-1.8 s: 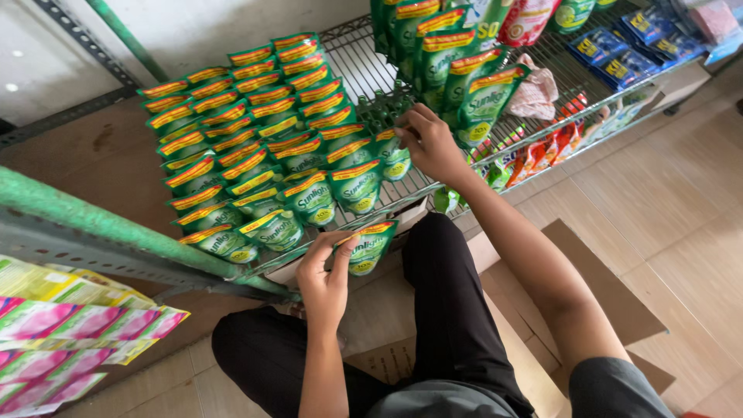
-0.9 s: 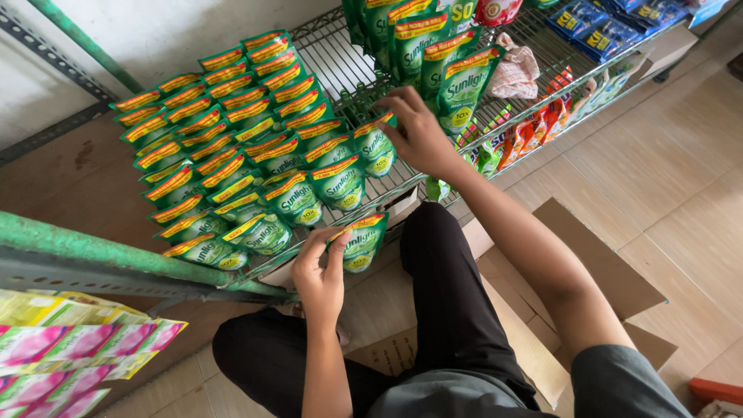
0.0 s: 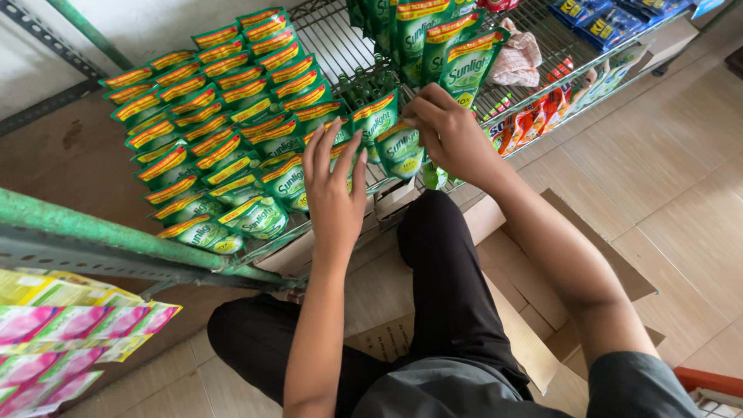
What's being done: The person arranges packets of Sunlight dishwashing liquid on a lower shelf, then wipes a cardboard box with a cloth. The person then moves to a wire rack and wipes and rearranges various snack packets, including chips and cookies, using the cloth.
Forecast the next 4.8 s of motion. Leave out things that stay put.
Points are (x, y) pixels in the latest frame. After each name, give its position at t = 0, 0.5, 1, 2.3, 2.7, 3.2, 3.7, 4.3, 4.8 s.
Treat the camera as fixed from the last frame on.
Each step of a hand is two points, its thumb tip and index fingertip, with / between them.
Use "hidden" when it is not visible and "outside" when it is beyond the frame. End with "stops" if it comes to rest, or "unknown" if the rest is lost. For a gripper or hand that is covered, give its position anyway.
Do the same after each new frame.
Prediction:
small green Sunlight pouch: (401, 151) (383, 151) (379, 152) (383, 149) stops
pink and white checked cloth: (517, 58) (517, 58) (517, 58) (517, 58) (517, 58) (517, 58) (517, 58) (518, 51) (557, 162)
left hand: (363, 157)/(360, 137) (359, 158)/(347, 132) (350, 158)/(343, 134) (365, 134)/(364, 138) (366, 129)/(364, 133) (366, 135)/(361, 127) (375, 137)/(363, 124) (472, 141)/(480, 123) (528, 170)/(524, 143)
right hand: (414, 123)/(407, 119) (396, 126)/(392, 125) (392, 128)/(390, 122) (386, 178)/(413, 124) (383, 173)/(402, 133) (384, 175)/(399, 138) (391, 173)/(415, 109) (507, 81)/(513, 60) (562, 181)/(565, 172)

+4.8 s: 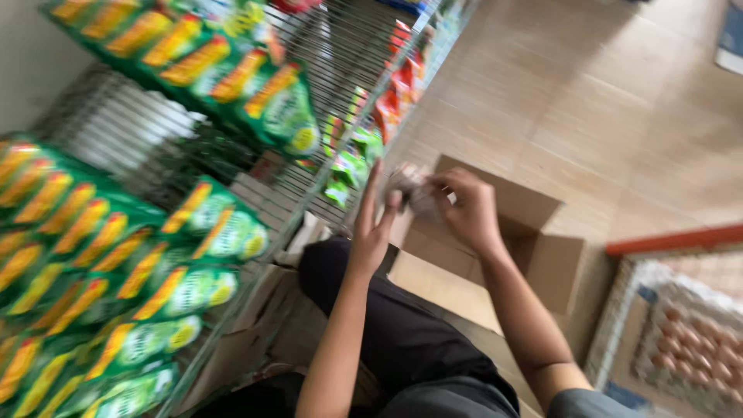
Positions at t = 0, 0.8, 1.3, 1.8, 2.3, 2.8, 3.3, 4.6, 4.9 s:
pink and white checked cloth: (411, 192) (460, 234) (465, 210) (460, 213) (476, 207) (452, 217) (455, 202) (453, 201) (447, 216)
left hand: (393, 199)/(378, 167) (449, 217)/(447, 211) (422, 205)/(445, 195) (418, 209)/(437, 201) (410, 205)/(437, 191) (402, 208)/(424, 193) (394, 212)/(414, 188) (385, 212)/(411, 192) (394, 208)/(423, 189)
right hand: (432, 188)/(431, 178) (465, 222)/(463, 208) (445, 226)/(448, 214) (434, 201)/(434, 195) (463, 203)/(462, 191) (435, 198)/(436, 194) (464, 178)/(468, 175) (466, 178)/(471, 179) (454, 194)/(455, 186)

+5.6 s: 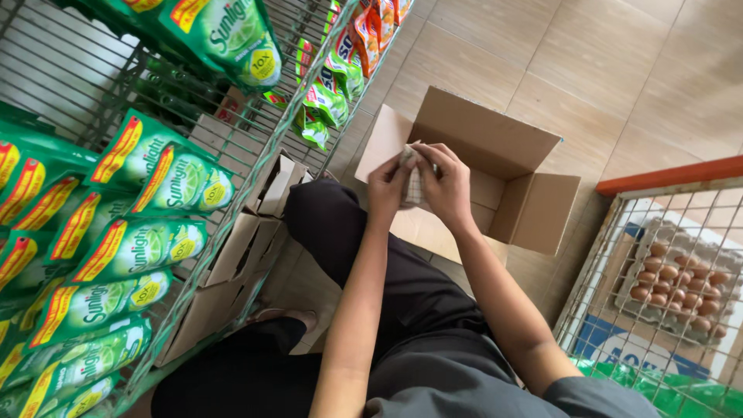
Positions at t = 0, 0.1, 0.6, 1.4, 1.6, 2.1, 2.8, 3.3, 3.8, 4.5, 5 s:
pink and white checked cloth: (414, 178) (410, 175) (448, 171) (472, 151) (455, 121) outside hidden hidden hidden hidden hidden
brown cardboard box: (470, 180) (470, 180) (470, 180) (470, 180) (470, 180) (470, 180) (470, 180) (465, 178) (468, 177) (476, 159) (470, 159)
left hand: (412, 157)/(413, 144) (410, 161)/(408, 152) (419, 163)/(426, 139) (410, 157)/(398, 138) (412, 145)/(381, 106) (359, 99)/(321, 61) (355, 159)/(344, 154) (402, 187)/(411, 174) (423, 200)/(418, 183) (445, 174)/(438, 161) (439, 217)/(440, 174)
right hand: (419, 159)/(416, 146) (421, 161)/(416, 149) (469, 155)/(472, 152) (510, 134)/(507, 127) (496, 97)/(491, 88) outside (548, 224)/(555, 222) (490, 231)/(494, 216) (488, 279)/(482, 223) (517, 224)/(519, 203) (508, 223)/(504, 215)

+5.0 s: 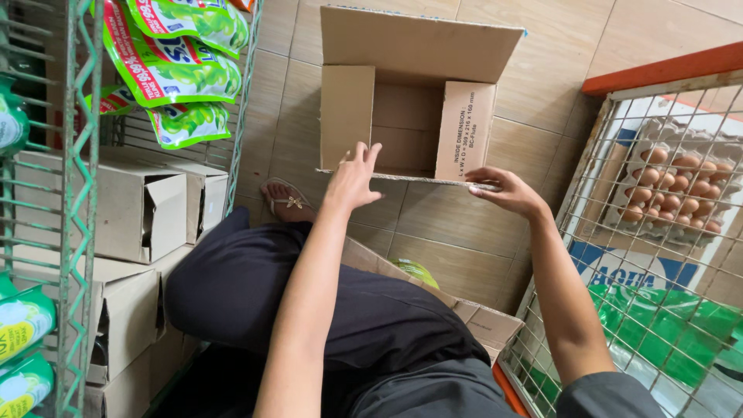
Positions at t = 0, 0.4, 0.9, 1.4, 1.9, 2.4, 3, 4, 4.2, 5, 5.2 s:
brown cardboard box: (409, 118) (406, 120) (407, 114) (406, 129) (398, 135) (397, 146) (398, 147) (414, 123) (414, 121) (436, 133) (436, 133)
left hand: (386, 197)/(378, 141) (374, 178)/(375, 124) (355, 160)/(354, 134) (355, 180)/(344, 144) (355, 176)/(370, 142) (354, 181)/(368, 145) (353, 179)/(373, 140) (329, 191)/(305, 160) (332, 199)/(302, 164) (119, 327)/outside (5, 184)/outside
right hand: (469, 192)/(465, 177) (462, 185)/(486, 158) (447, 159)/(491, 145) (439, 154)/(502, 121) (443, 112)/(441, 97) (400, 186)/(409, 154) (400, 179)/(411, 140) (423, 167)/(408, 132) (416, 165)/(413, 124) (104, 82)/outside outside

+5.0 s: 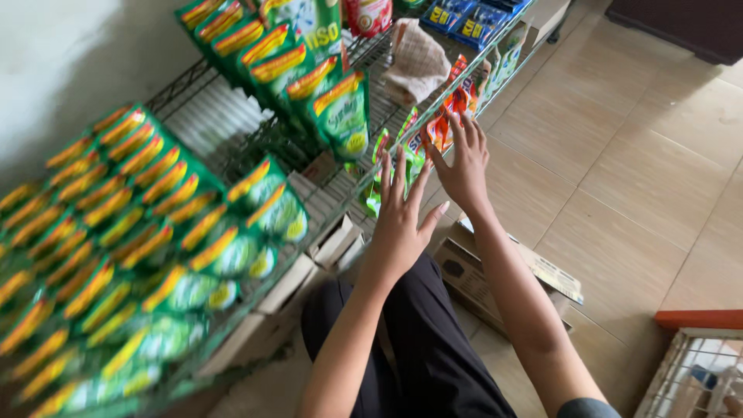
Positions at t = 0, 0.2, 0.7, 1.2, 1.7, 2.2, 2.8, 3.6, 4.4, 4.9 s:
pink and white checked cloth: (414, 63) (414, 63) (457, 24) outside hidden outside outside hidden hidden hidden
left hand: (448, 200)/(430, 149) (439, 148)/(426, 102) (488, 69)/(473, 0) outside outside outside outside outside unknown
right hand: (429, 148)/(452, 115) (407, 104)/(426, 74) (493, 67)/(501, 45) outside unknown

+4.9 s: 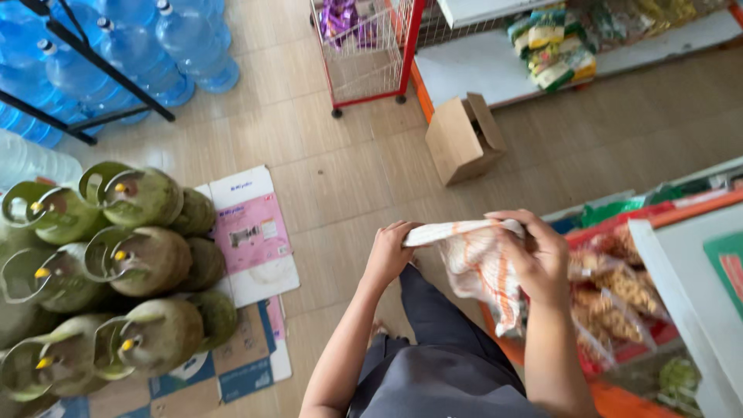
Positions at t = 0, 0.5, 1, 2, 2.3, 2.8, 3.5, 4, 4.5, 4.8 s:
pink and white checked cloth: (482, 261) (434, 124) (293, 16) outside outside outside outside outside outside outside
left hand: (415, 242)/(425, 222) (406, 115)/(408, 108) outside outside outside outside outside outside outside outside
right hand: (500, 230)/(499, 220) (479, 97)/(496, 70) (324, 24)/outside outside outside outside outside outside outside outside

